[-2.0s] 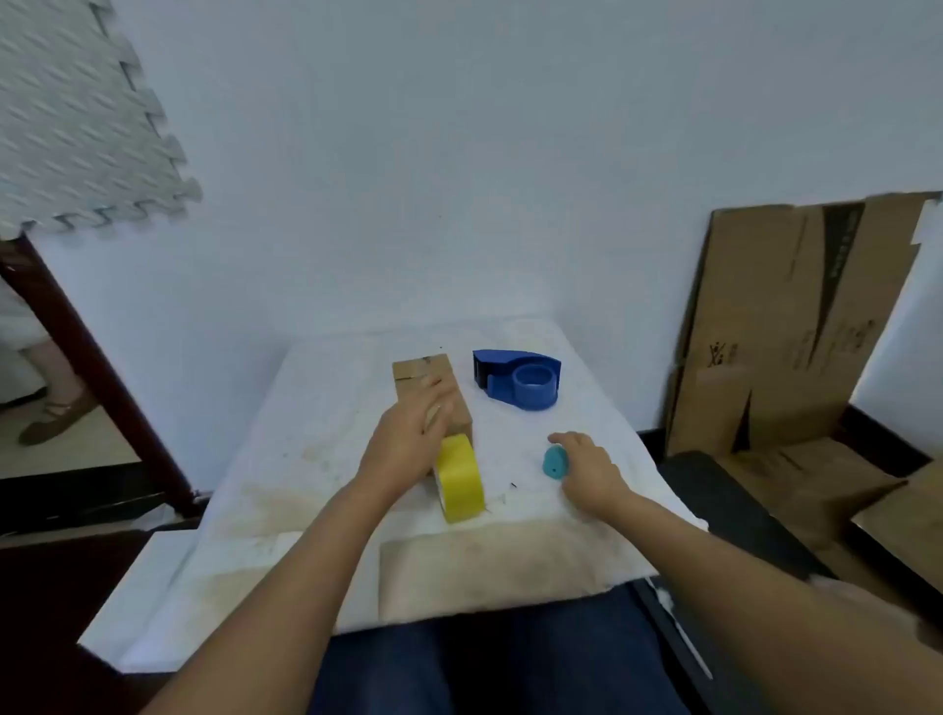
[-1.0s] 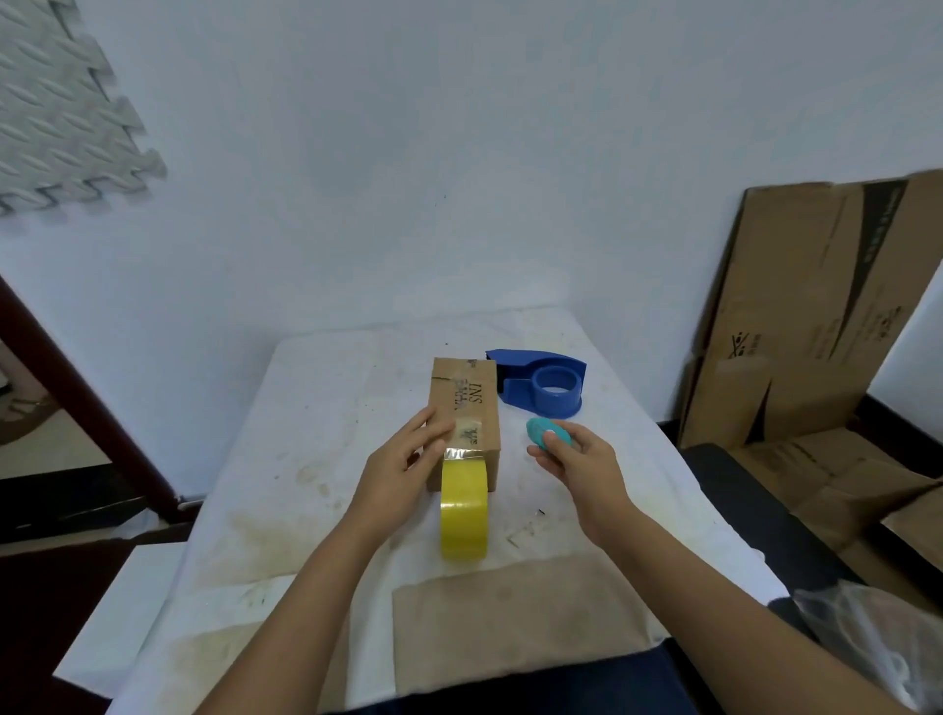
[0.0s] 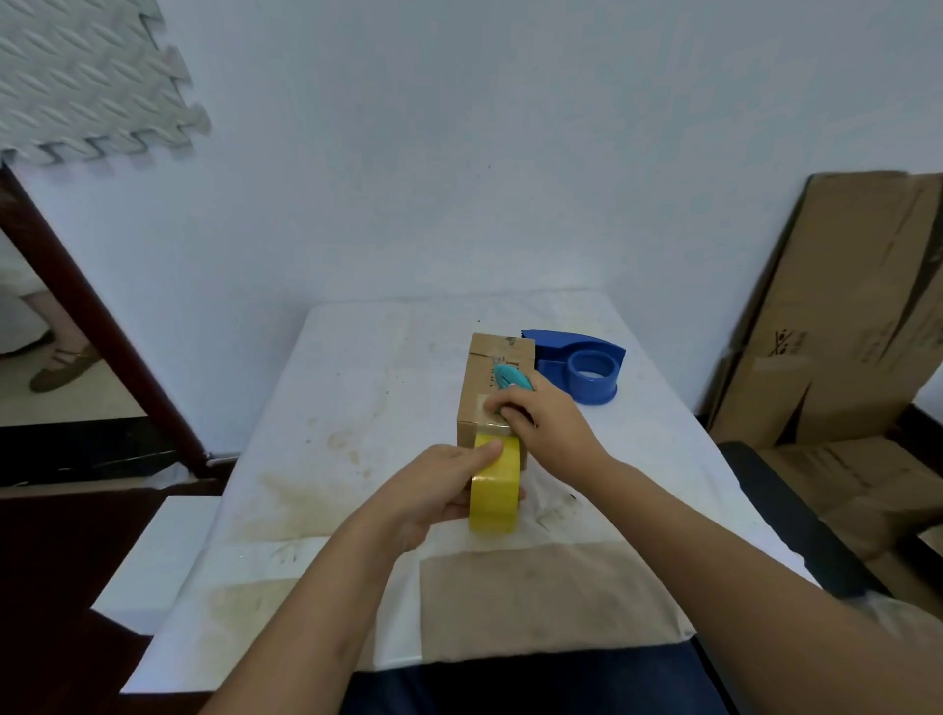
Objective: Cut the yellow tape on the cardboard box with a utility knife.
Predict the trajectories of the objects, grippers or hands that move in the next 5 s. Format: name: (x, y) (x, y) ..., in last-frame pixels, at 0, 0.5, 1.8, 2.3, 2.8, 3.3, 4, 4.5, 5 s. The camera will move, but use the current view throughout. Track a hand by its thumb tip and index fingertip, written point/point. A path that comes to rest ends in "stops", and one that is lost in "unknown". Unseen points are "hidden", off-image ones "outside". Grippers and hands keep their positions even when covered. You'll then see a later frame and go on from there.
yellow tape roll: (495, 484) (496, 491) (489, 511) (490, 511) (489, 522) (485, 520) (480, 505) stops
small teal utility knife: (513, 379) (511, 382) (509, 380) (509, 379) (512, 376) (507, 386) (507, 392) (570, 381) (521, 393)
left hand: (501, 439)/(516, 462) (502, 437)/(510, 470) (503, 451)/(504, 480) (502, 465)/(502, 486) (501, 467)/(499, 503) (488, 465)/(495, 496) (477, 439)/(490, 471) (453, 439)/(471, 467) (504, 444)/(517, 465)
right hand: (503, 407)/(487, 406) (502, 407)/(490, 406) (503, 405)/(490, 407) (503, 402)/(489, 405) (491, 413)/(488, 405) (484, 429)/(490, 409) (491, 422)/(487, 405) (574, 383)/(561, 374) (519, 389)/(515, 394)

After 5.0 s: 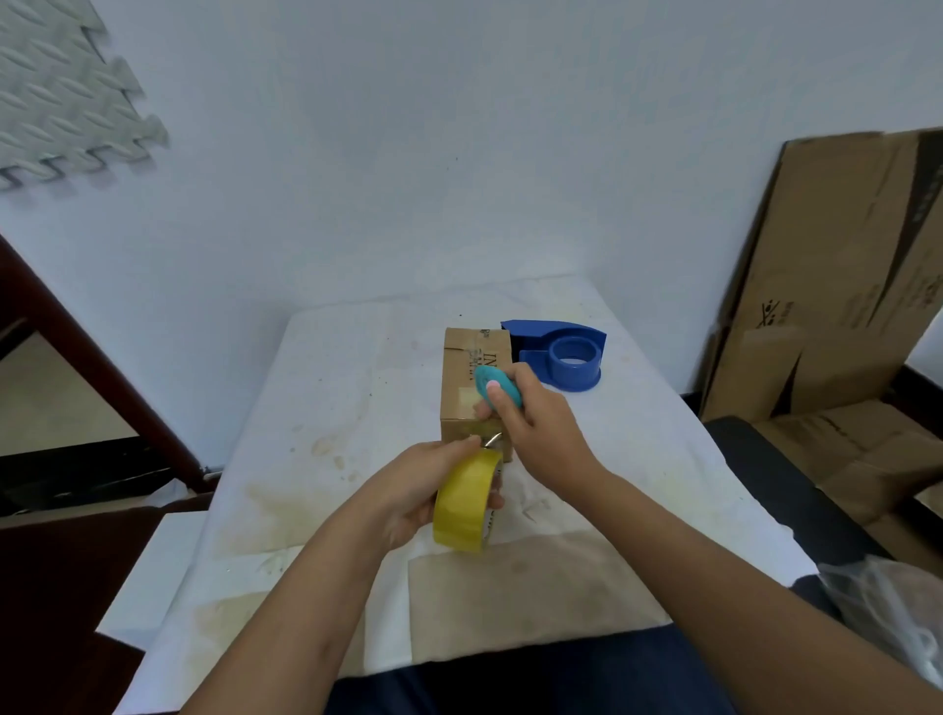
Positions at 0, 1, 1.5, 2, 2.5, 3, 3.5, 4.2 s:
yellow tape roll: (467, 500) (459, 513) (461, 518) (455, 526) (455, 527) (457, 528) (454, 527) (437, 532)
small teal utility knife: (497, 386) (485, 395) (489, 394) (482, 436) (482, 441) (467, 450) (472, 453) (480, 424)
left hand: (482, 439)/(497, 458) (481, 460)/(490, 468) (481, 452)/(501, 463) (475, 460)/(494, 479) (464, 464)/(485, 485) (472, 465)/(488, 485) (464, 463)/(486, 488) (459, 471)/(471, 481)
right hand: (494, 382)/(491, 387) (478, 393)/(480, 384) (484, 390)/(484, 397) (475, 434)/(481, 437) (481, 439)/(489, 441) (474, 444)/(476, 442) (483, 448)/(496, 449) (488, 419)/(483, 420)

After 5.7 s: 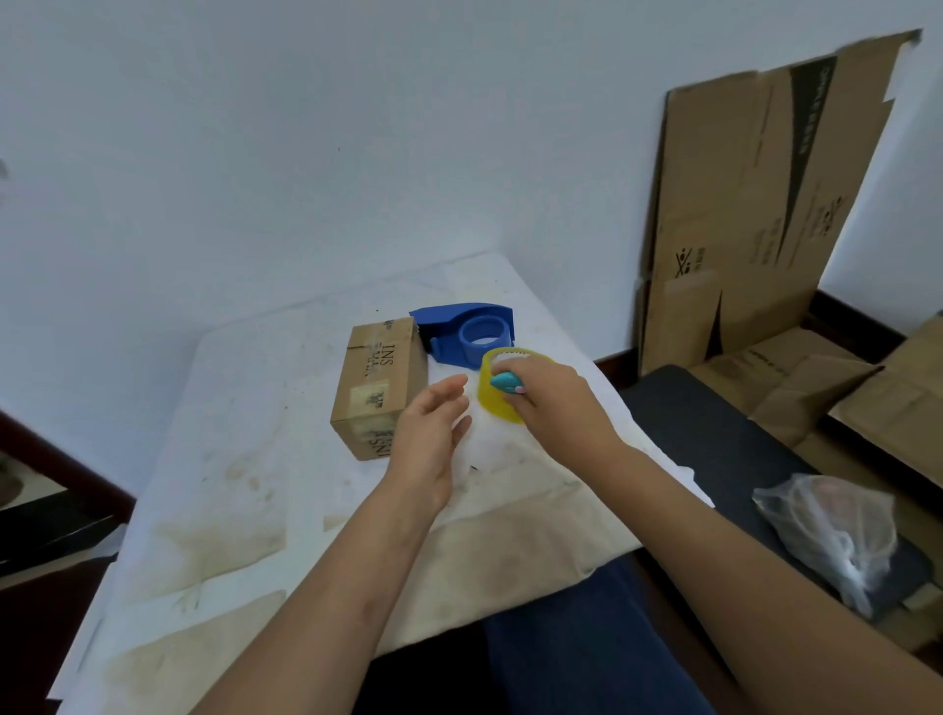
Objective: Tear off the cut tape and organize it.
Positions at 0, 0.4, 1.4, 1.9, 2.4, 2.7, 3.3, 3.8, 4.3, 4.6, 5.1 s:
yellow tape roll: (514, 385) (525, 405) (513, 407) stops
small teal utility knife: (507, 382) (502, 414) (414, 483) (402, 478) (403, 471) (414, 472) (420, 477) (420, 479) (434, 468) (445, 445) (429, 390)
left hand: (464, 401)/(469, 381) (454, 402)/(465, 382) (321, 426)/(370, 380) (329, 418)/(372, 380) (333, 417)/(374, 378) (339, 422)/(381, 373) (386, 397)/(399, 376) (401, 408)/(397, 376) (397, 418)/(395, 391) (396, 418)/(396, 389) (393, 433)/(392, 383)
right hand: (511, 386)/(495, 364) (507, 419)/(494, 400) (385, 458)/(398, 448) (381, 442)/(395, 436) (395, 425)/(395, 428) (396, 436)/(398, 440) (402, 439)/(402, 445) (400, 440)/(402, 446) (412, 435)/(409, 440) (421, 422)/(415, 425) (392, 418)/(401, 372)

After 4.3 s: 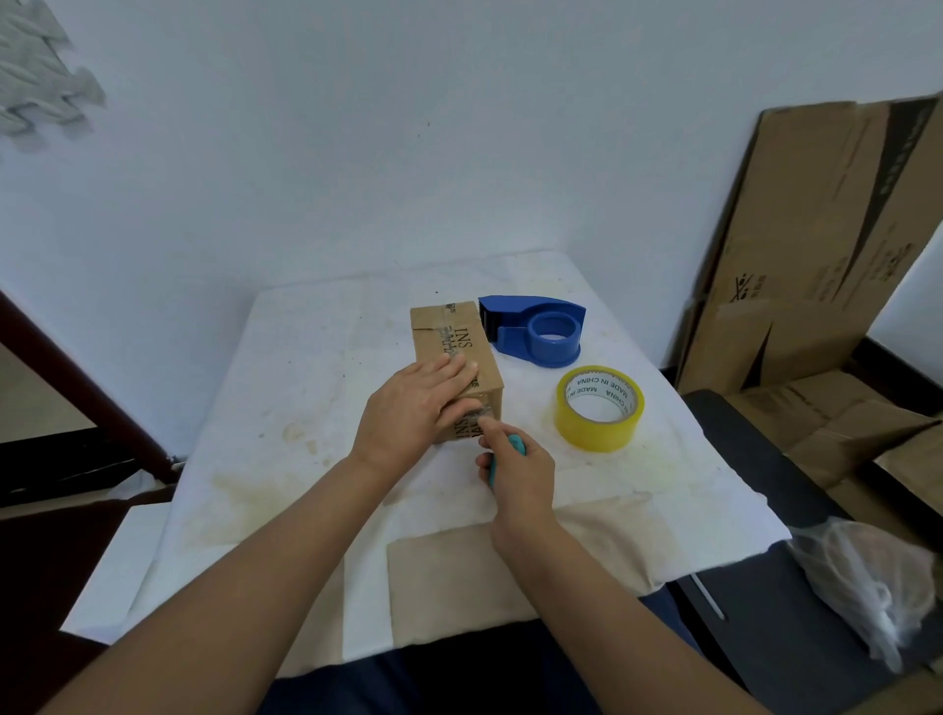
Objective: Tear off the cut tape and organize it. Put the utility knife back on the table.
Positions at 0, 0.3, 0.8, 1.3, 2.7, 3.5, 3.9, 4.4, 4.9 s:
yellow tape roll: (598, 408) (598, 408) (598, 408) (598, 408) (605, 406) (578, 410) (574, 460) (581, 462) (580, 467)
small teal utility knife: (504, 457) (519, 435) (506, 377) (505, 391) hidden (614, 391) (599, 413) (620, 418) (611, 427)
small cardboard box: (455, 370) (454, 371) (454, 371) (453, 368) (434, 357) stops
left hand: (471, 401)/(465, 374) (471, 401)/(467, 372) (460, 416)/(465, 366) (461, 414)/(467, 358) (543, 420)/(562, 384) (544, 365)/(549, 368) (559, 389)/(566, 399) (568, 391)/(573, 363) (556, 410)/(555, 409)
right hand: (485, 421)/(481, 425) (497, 409)/(490, 411) (466, 400)/(477, 356) (475, 423)/(474, 351) (579, 420)/(566, 397) (579, 384)/(576, 369) (559, 401)/(554, 393) (579, 405)/(580, 408) (576, 410)/(577, 410)

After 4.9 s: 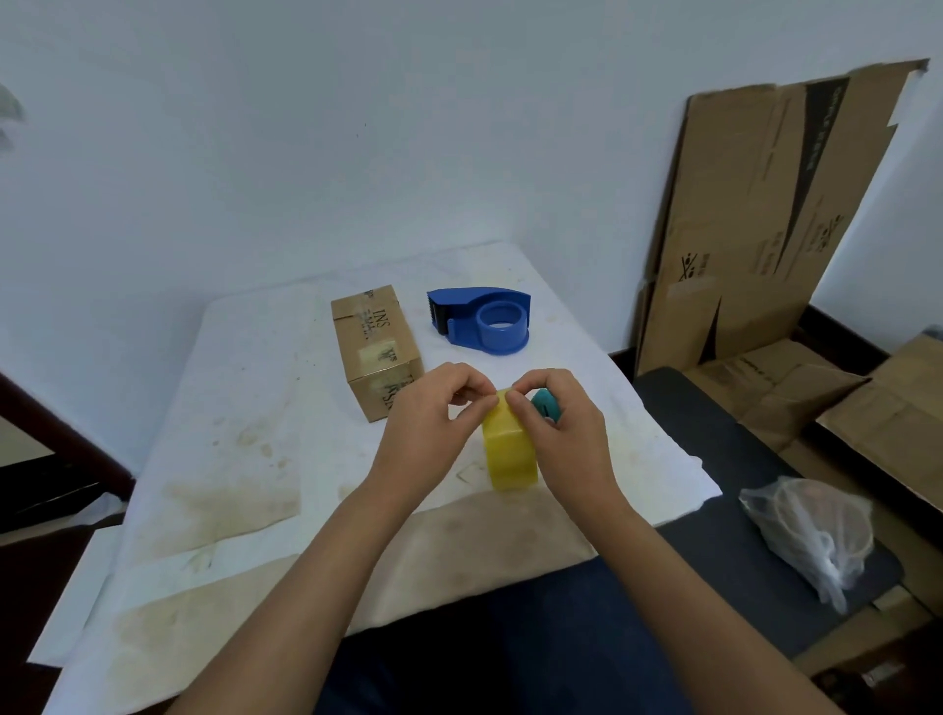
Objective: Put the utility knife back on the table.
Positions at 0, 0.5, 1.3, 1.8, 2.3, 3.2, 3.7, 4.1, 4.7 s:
yellow tape roll: (510, 442) (497, 447) stops
left hand: (493, 392)/(492, 392) (487, 396)/(486, 401) (484, 395)/(489, 393) (482, 399)/(492, 385) (500, 411)/(483, 354) (493, 400)/(482, 381) (480, 396)/(492, 385) stops
right hand: (513, 391)/(513, 391) (501, 399)/(505, 390) (504, 400)/(501, 383) (507, 389)/(516, 376) (501, 395)/(497, 395) (501, 387)/(493, 383) (505, 387)/(521, 376) (508, 392)/(499, 381) (508, 387)/(504, 383)

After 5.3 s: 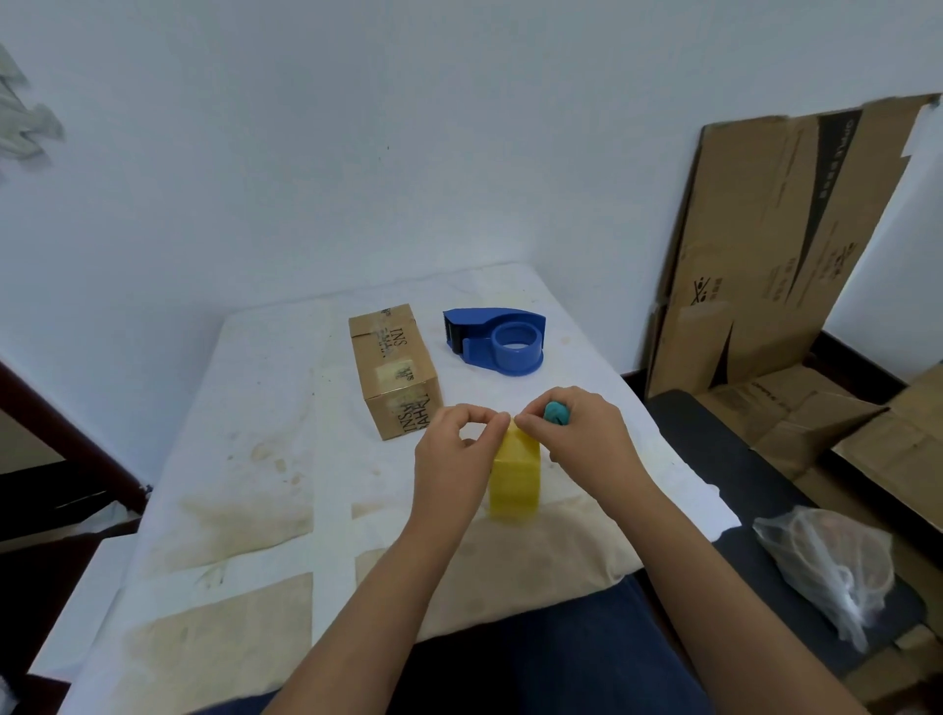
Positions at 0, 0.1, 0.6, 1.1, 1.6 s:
yellow tape roll: (514, 473) (512, 474) (516, 475) (555, 395) (552, 405)
small teal utility knife: (557, 413) (556, 417) (550, 430) (541, 400) (560, 366)
left hand: (501, 408)/(497, 414) (496, 406)/(494, 413) (493, 413)/(494, 419) (450, 399)/(468, 382) (456, 399)/(473, 386)
right hand: (518, 409)/(523, 412) (516, 410)/(526, 413) (510, 413)/(524, 405) (539, 399)/(539, 369) (559, 373)/(548, 364)

